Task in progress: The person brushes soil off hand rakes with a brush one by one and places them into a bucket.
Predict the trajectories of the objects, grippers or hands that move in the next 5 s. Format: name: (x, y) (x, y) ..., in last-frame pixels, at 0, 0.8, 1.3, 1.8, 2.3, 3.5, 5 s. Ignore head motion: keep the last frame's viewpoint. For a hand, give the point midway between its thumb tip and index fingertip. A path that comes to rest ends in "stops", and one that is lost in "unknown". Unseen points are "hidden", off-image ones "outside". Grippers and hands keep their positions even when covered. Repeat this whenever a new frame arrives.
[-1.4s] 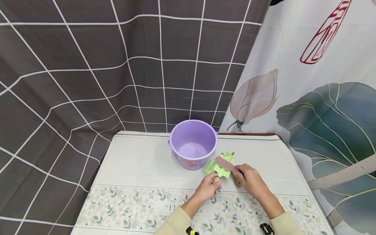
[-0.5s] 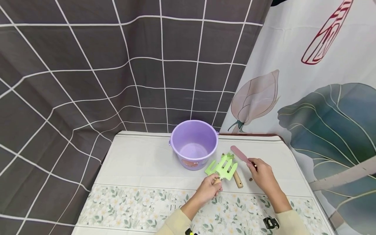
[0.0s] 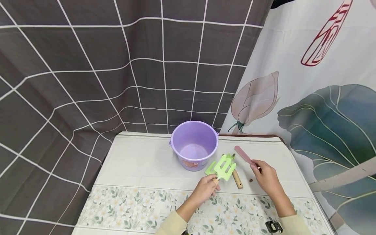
green hand fork with wooden handle: (221, 175) (215, 165) (207, 155) (192, 143) (187, 142) (189, 145) (194, 140)
pink brush: (247, 159) (248, 162) (247, 162) (246, 164) (245, 165) (245, 169) (245, 172)
left hand: (220, 180) (215, 172) (205, 164) (190, 150) (186, 144) (190, 140) (197, 133)
right hand: (255, 164) (256, 167) (255, 169) (255, 170) (254, 172) (253, 175) (252, 178)

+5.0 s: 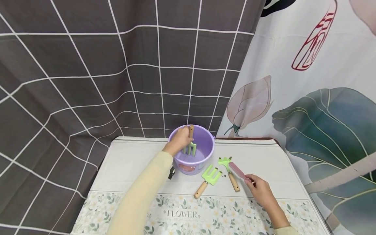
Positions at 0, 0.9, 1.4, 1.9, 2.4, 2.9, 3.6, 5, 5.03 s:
left hand: (193, 136) (195, 135) (198, 143) (206, 156) (215, 175) (216, 188) (208, 189) stops

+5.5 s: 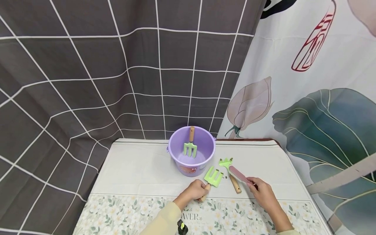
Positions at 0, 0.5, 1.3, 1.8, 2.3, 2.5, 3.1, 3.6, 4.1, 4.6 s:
green hand fork with wooden handle: (210, 182) (211, 184) (217, 180) (219, 179) (222, 177) stops
pink brush: (242, 177) (242, 177) (237, 177) (233, 177) (235, 173) (236, 171) (239, 165) (239, 161) (241, 156) (236, 166)
left hand: (210, 193) (212, 194) (219, 192) (222, 191) (225, 189) stops
right hand: (251, 182) (251, 183) (245, 181) (241, 181) (244, 177) (245, 175) (248, 170) (248, 165) (250, 161) (246, 171)

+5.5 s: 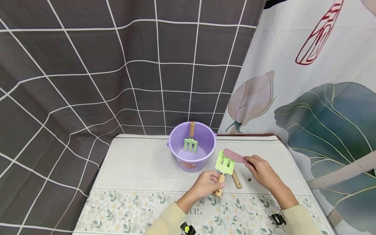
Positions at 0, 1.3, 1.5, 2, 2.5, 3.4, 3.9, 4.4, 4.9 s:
pink brush: (239, 158) (240, 164) (241, 161) (245, 153) (237, 166) (241, 155) (242, 158) (234, 169) (237, 160)
right hand: (247, 162) (249, 168) (250, 165) (254, 158) (248, 170) (251, 159) (252, 163) (244, 173) (246, 165)

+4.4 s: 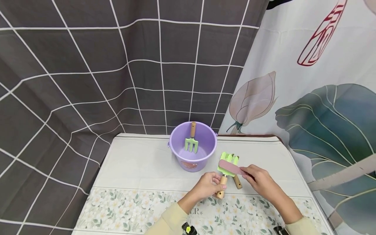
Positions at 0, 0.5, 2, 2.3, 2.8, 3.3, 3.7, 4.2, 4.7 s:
pink brush: (235, 169) (238, 161) (245, 157) (247, 154) (251, 155) (251, 158) (250, 161) (244, 168) (238, 172)
right hand: (244, 173) (247, 165) (254, 163) (256, 159) (261, 162) (262, 165) (260, 168) (254, 173) (247, 176)

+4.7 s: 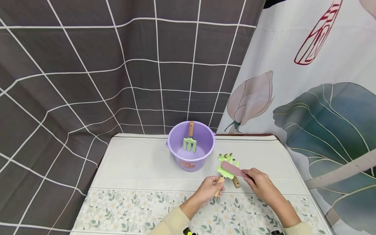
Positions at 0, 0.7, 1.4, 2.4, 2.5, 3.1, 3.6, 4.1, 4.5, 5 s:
pink brush: (236, 171) (240, 162) (241, 158) (236, 162) (236, 161) (238, 156) (233, 165) (235, 160) (240, 159) (245, 160)
left hand: (226, 183) (226, 185) (227, 186) (228, 185) (228, 186) (228, 186) (229, 187) (229, 191) (229, 192) (225, 186)
right hand: (245, 175) (249, 167) (250, 163) (244, 165) (245, 164) (247, 161) (242, 168) (245, 164) (249, 163) (254, 165)

